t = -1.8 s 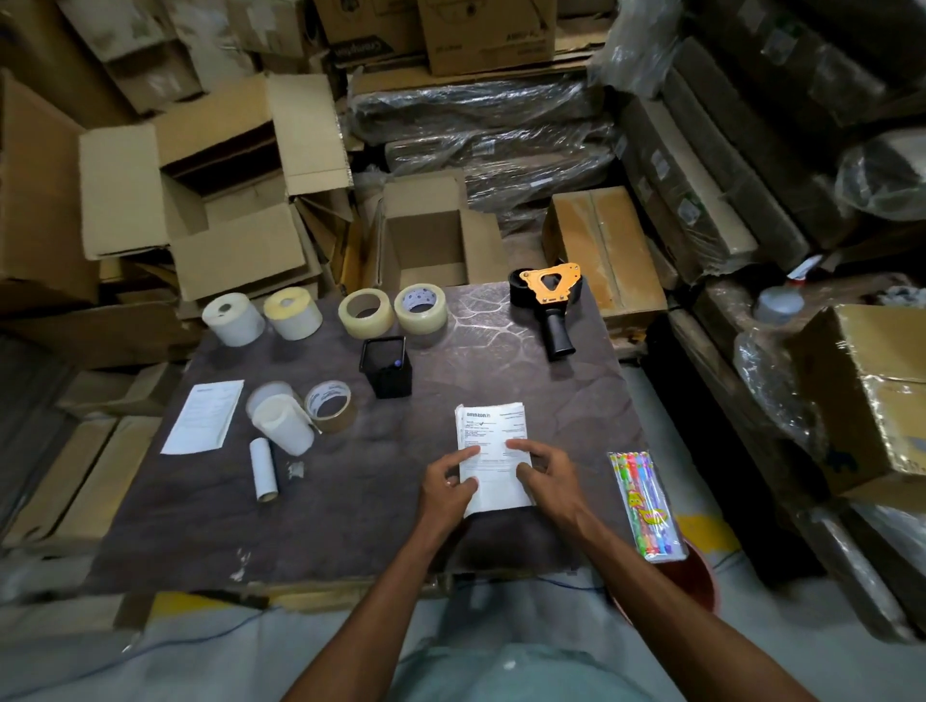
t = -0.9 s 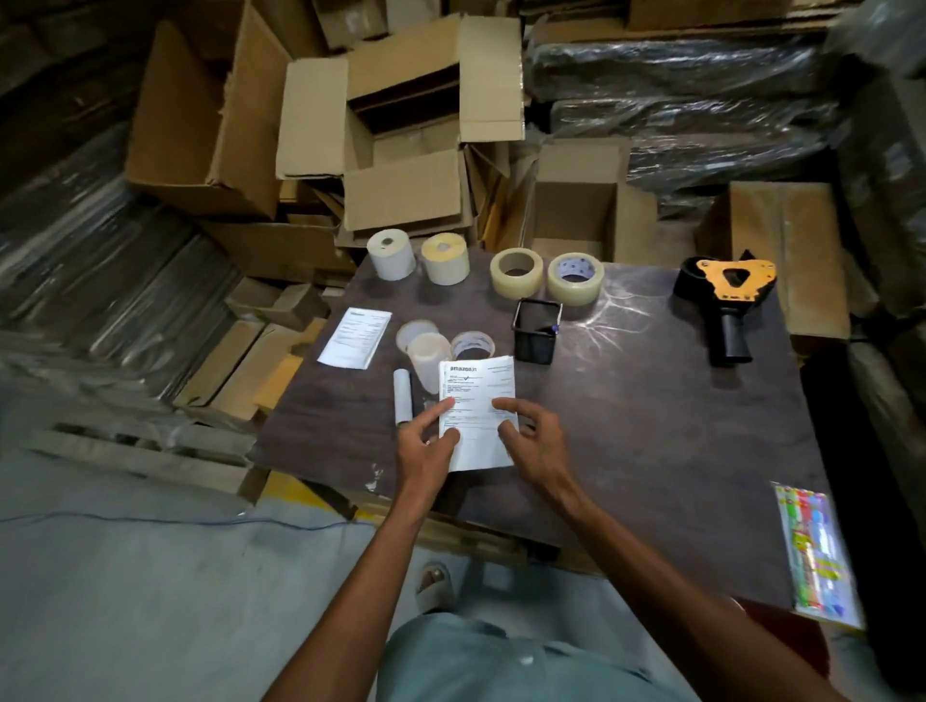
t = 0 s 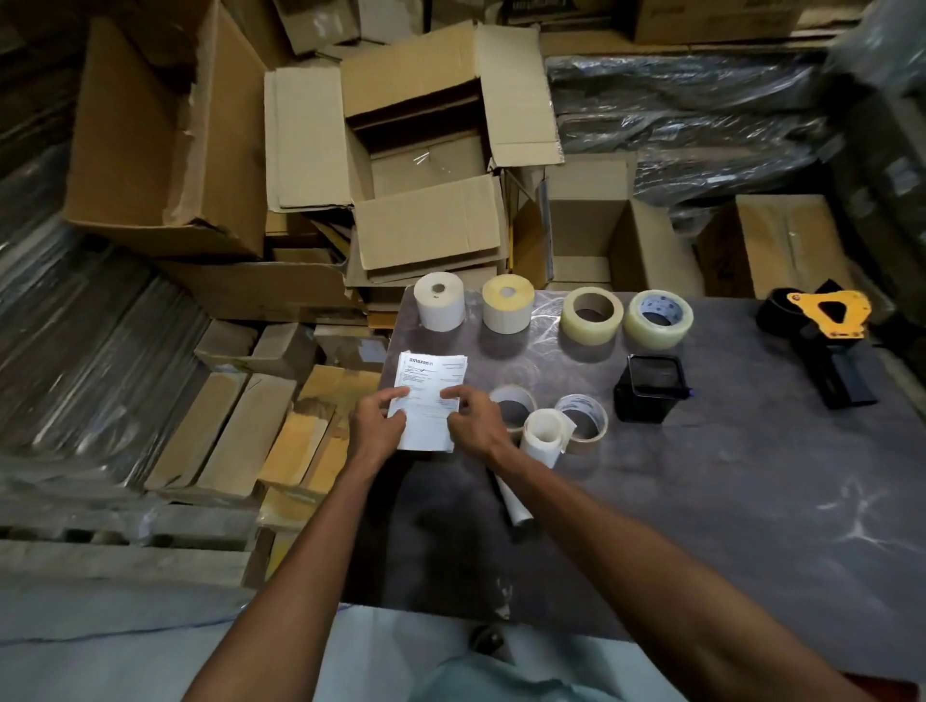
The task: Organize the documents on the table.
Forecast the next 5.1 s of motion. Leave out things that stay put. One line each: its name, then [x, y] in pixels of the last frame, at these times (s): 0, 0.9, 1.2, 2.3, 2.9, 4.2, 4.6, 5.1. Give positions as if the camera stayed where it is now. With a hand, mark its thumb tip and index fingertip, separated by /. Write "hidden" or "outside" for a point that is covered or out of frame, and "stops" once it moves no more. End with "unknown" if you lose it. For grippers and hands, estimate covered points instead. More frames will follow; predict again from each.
plastic pen packet with yellow header: outside outside outside outside outside [884, 582] [787, 525] [740, 531]
bunch of colored pens: outside outside outside outside outside [891, 562] hidden hidden
left hand: [402, 414]/[405, 391] [392, 420]/[397, 398] [394, 423]/[397, 403] [565, 388]/[572, 375] [822, 513]/[831, 503] [905, 563]/[882, 538] [803, 500]/[824, 516] [759, 518]/[777, 523]
right hand: [456, 424]/[445, 400] [446, 418]/[439, 400] [443, 426]/[438, 404] [605, 388]/[594, 377] [863, 516]/[849, 502] [901, 566]/[904, 540] [822, 525]/[801, 507] [794, 520]/[782, 485]

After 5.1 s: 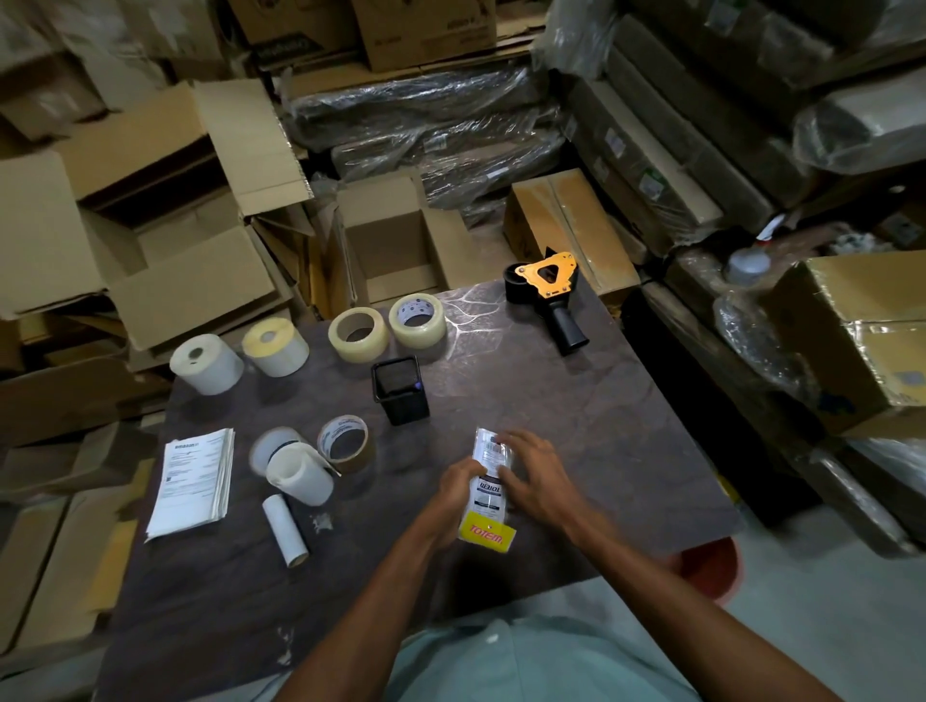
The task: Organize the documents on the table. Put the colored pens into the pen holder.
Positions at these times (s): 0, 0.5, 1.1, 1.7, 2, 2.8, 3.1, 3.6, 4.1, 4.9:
plastic pen packet with yellow header: [489, 492] [475, 517] [477, 451] [441, 458] [442, 466] [433, 471] [424, 457] [456, 432] [445, 423] [415, 430]
left hand: [485, 478]/[502, 476] [478, 522]/[485, 494] [459, 479]/[457, 442] [453, 472]/[458, 440] [449, 474]/[454, 445] [435, 477]/[438, 450] [429, 464]/[430, 431] [463, 444]/[477, 416] [440, 416]/[450, 402] [395, 412]/[405, 391]
right hand: [502, 472]/[501, 442] [502, 483]/[491, 463] [512, 462]/[520, 448] [490, 487]/[486, 481] [487, 491]/[487, 487] [499, 499]/[483, 503] [490, 489]/[476, 506] [495, 456]/[467, 472] [484, 451]/[463, 461] [466, 470]/[463, 459]

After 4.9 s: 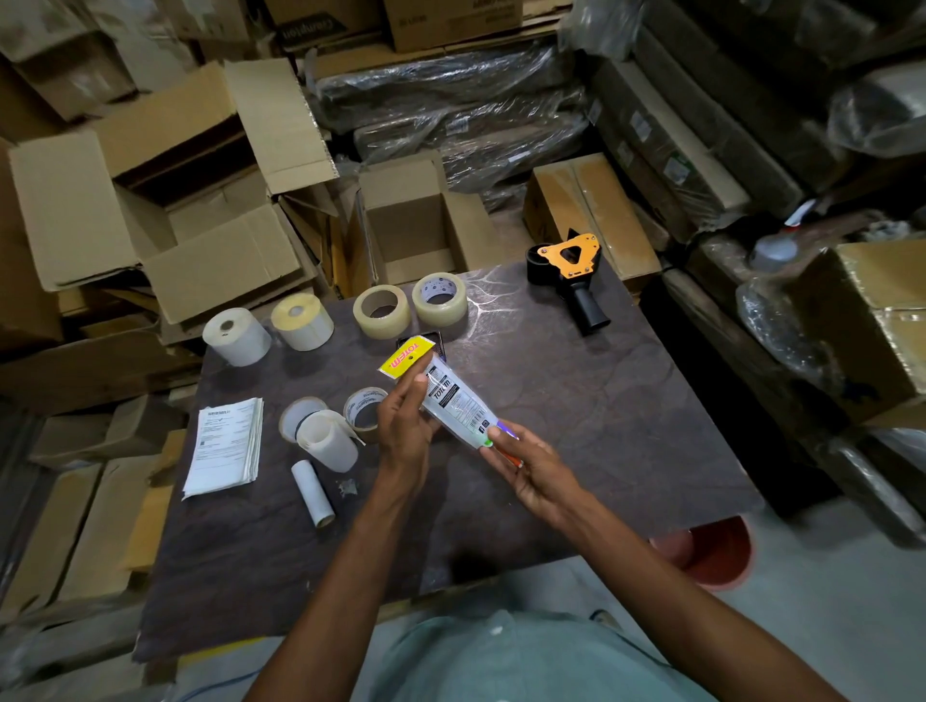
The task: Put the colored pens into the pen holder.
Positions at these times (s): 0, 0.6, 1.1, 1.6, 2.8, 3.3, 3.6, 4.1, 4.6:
plastic pen packet with yellow header: [444, 395] [433, 403] [424, 418] [429, 449] [428, 452] [425, 449] [424, 448] [426, 449] [416, 461]
bunch of colored pens: [498, 436] [499, 440] [506, 446] [546, 427] [464, 375] [435, 340] [428, 348] stops
left hand: [425, 379]/[434, 359] [404, 391]/[410, 378] [395, 416]/[391, 395] [409, 459]/[405, 441] [418, 399]/[424, 393] [423, 419]/[429, 421] [422, 423]/[429, 425] [417, 431]/[425, 433] [412, 456]/[423, 452]
right hand: [490, 436]/[488, 428] [489, 438]/[485, 423] [505, 447]/[503, 433] [564, 439]/[563, 425] [477, 367]/[475, 361] [439, 336]/[439, 328] [431, 349]/[428, 342] [468, 320]/[468, 333] [437, 474]/[450, 436]

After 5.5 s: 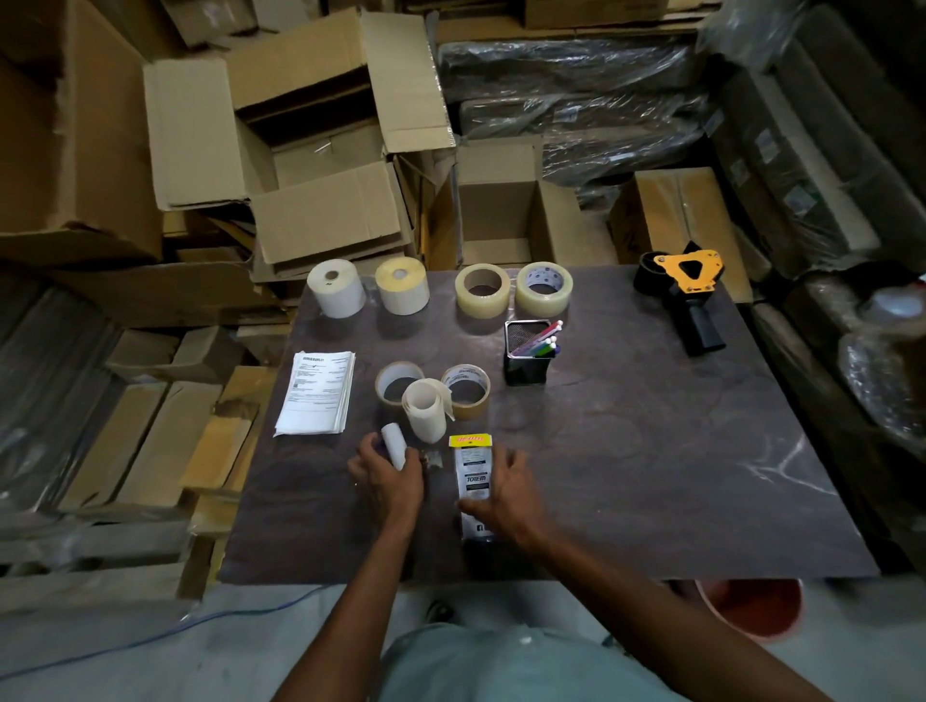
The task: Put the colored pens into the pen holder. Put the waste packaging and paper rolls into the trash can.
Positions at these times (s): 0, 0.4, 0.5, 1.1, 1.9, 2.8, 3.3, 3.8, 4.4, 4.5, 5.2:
plastic pen packet with yellow header: [475, 488] [483, 485] [492, 477] [597, 467] [820, 509] [758, 607] [712, 617] [701, 582] stops
thin white paper roll: [396, 452] [415, 464] [428, 468] [562, 464] [878, 475] [803, 547] [763, 554] [781, 573] [781, 573] [781, 573] hidden
left hand: [415, 456]/[384, 444] [431, 466]/[409, 459] [438, 466]/[425, 465] [561, 472]/[570, 466] [888, 478]/[901, 480] [821, 548]/[794, 546] [779, 558]/[750, 554] [782, 560]/[765, 557] [848, 538]/[844, 548] [863, 532]/[860, 540] [848, 456]/[857, 453]
right hand: [459, 507]/[487, 451] [483, 496]/[492, 456] [494, 486]/[498, 463] [610, 476]/[605, 463] [916, 516]/[918, 502] [846, 599]/[843, 599] [797, 609]/[788, 603] [786, 600]/[778, 607] [862, 570]/[836, 567] [876, 566]/[855, 559] [882, 458]/[867, 454]

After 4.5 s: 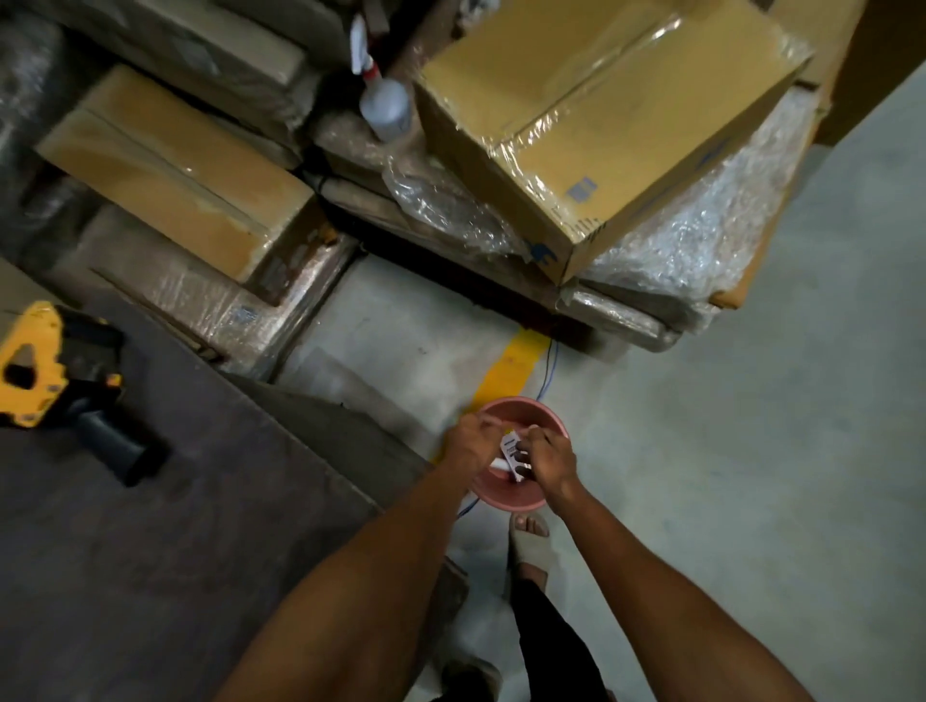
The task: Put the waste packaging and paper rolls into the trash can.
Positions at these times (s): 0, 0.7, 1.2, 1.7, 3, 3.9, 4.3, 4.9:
wide white paper roll: outside outside outside outside outside [194, 640] [322, 488] [469, 422]
nearly empty brown tape roll: outside outside outside outside outside [249, 593] [374, 452] [525, 406]
left hand: [496, 428]/[504, 430] [343, 491]/[352, 472] [151, 660]/[148, 649] outside outside outside/[172, 681] [342, 530]/[298, 489] [488, 447]/[460, 406]
right hand: [533, 433]/[519, 440] [383, 442]/[375, 442] [191, 598]/[169, 600] outside outside [237, 659]/[271, 629] [369, 500]/[402, 479] [511, 429]/[536, 431]

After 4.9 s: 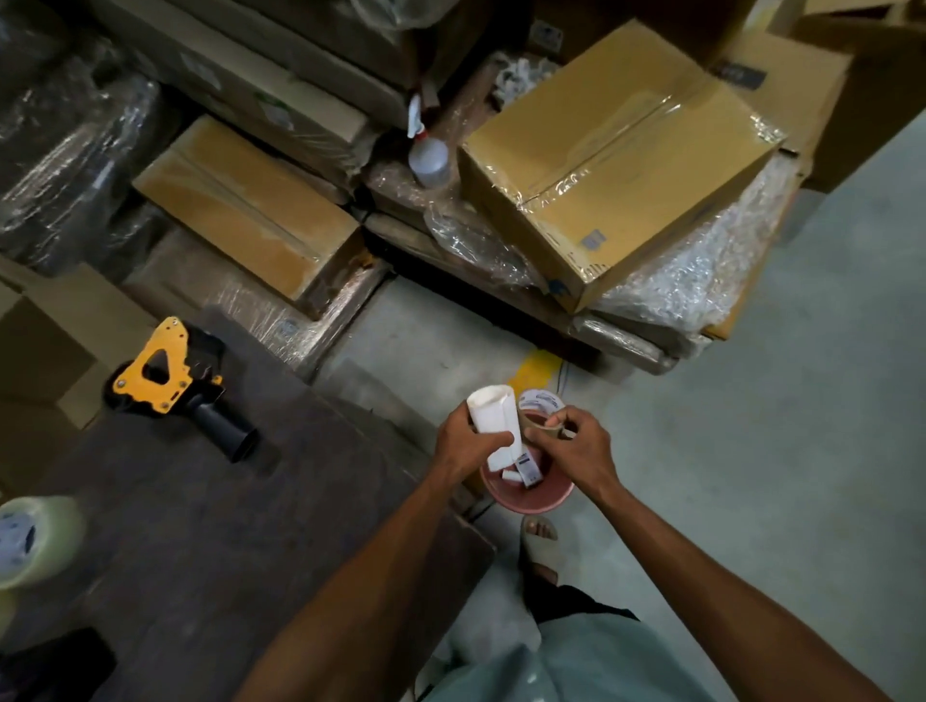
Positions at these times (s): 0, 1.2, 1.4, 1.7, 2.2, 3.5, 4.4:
wide white paper roll: [496, 426] [523, 454] [520, 456] [519, 442] [519, 442] hidden hidden
nearly empty brown tape roll: [543, 414] [553, 462] [551, 464] [541, 448] [541, 448] hidden hidden
left hand: [513, 445]/[490, 412] [536, 462]/[522, 443] [532, 467]/[516, 452] [535, 458]/[517, 453] [527, 417]/[521, 422] outside outside
right hand: [531, 432]/[551, 434] [543, 475]/[544, 478] [547, 475]/[545, 476] [550, 480]/[545, 485] [558, 432]/[550, 438] [202, 651]/[188, 639] outside

